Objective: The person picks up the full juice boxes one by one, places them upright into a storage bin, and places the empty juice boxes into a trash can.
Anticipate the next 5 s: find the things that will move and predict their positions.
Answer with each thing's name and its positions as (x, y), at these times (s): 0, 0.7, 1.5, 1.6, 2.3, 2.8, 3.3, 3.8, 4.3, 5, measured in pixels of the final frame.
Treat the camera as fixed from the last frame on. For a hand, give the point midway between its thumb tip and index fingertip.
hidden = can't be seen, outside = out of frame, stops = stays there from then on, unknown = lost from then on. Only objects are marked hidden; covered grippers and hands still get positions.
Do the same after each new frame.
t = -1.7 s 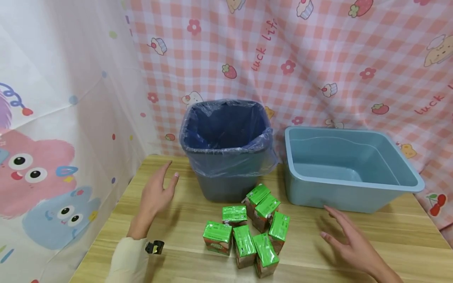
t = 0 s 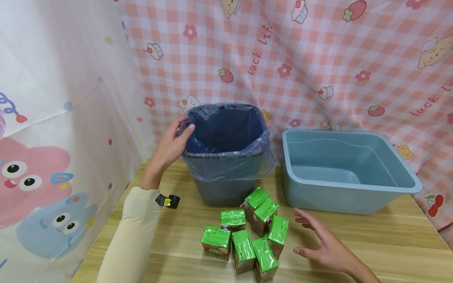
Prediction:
green-topped juice box: (277, 237) (277, 237) (277, 237) (277, 237) (284, 226) (285, 218) (289, 201) (292, 181) (288, 164) (278, 134)
left hand: (192, 122) (198, 131) stops
right hand: (291, 224) (279, 226) (274, 228) (275, 227) (282, 217) (284, 208) (289, 191) (292, 170) (289, 153) (283, 121)

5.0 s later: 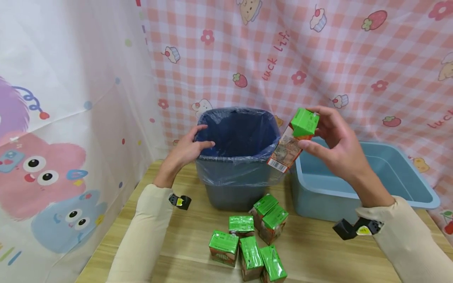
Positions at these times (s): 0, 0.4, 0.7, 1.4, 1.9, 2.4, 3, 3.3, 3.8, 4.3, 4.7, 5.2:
green-topped juice box: (293, 141) (285, 127) (279, 125) (261, 125) (255, 128) (248, 133) (242, 138) (242, 139) (242, 139) (238, 151) hidden hidden
right hand: (299, 128) (291, 113) (284, 113) (264, 114) (256, 117) (248, 122) (242, 129) (242, 130) (242, 130) (243, 129) (244, 128) (249, 128)

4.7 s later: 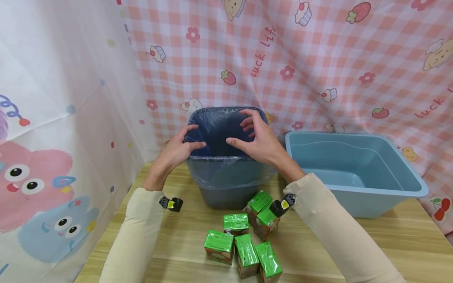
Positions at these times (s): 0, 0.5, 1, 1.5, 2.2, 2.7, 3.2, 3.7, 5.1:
right hand: (233, 126) (239, 126) (253, 129) (268, 144) (275, 171) (280, 193) (278, 217) (275, 230) (269, 252)

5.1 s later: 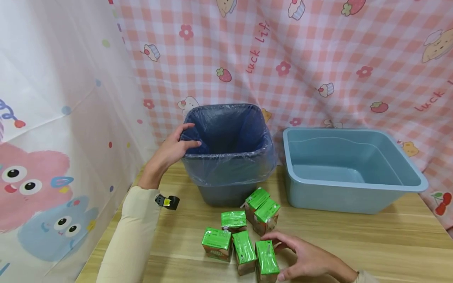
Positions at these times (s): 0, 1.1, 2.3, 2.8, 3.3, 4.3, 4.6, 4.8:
green-topped juice box: (267, 263) (266, 263) (266, 258) (267, 255) (267, 248) (269, 229) (268, 222) (268, 219)
right hand: (266, 249) (262, 252) (262, 245) (262, 241) (263, 234) (266, 214) (266, 207) (266, 204)

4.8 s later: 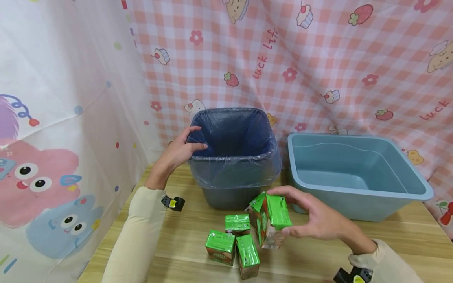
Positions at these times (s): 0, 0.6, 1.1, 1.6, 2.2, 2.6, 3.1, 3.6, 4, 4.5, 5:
green-topped juice box: (274, 222) (276, 213) (278, 205) (283, 187) (289, 159) (286, 131) (281, 115) (266, 114) (256, 119) (244, 127) (238, 132)
right hand: (272, 207) (273, 200) (275, 191) (285, 175) (294, 148) (295, 120) (292, 104) (273, 103) (261, 109) (247, 116) (239, 120)

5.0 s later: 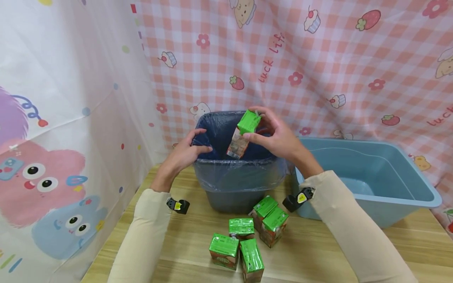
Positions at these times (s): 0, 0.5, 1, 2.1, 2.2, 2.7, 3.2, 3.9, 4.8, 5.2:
green-topped juice box: (243, 135) (241, 139) (241, 141) (239, 149) hidden hidden hidden hidden hidden hidden
right hand: (245, 123) (240, 129) (239, 132) (236, 135) (237, 134) (237, 135) (238, 134) (243, 135) (258, 143) (266, 152)

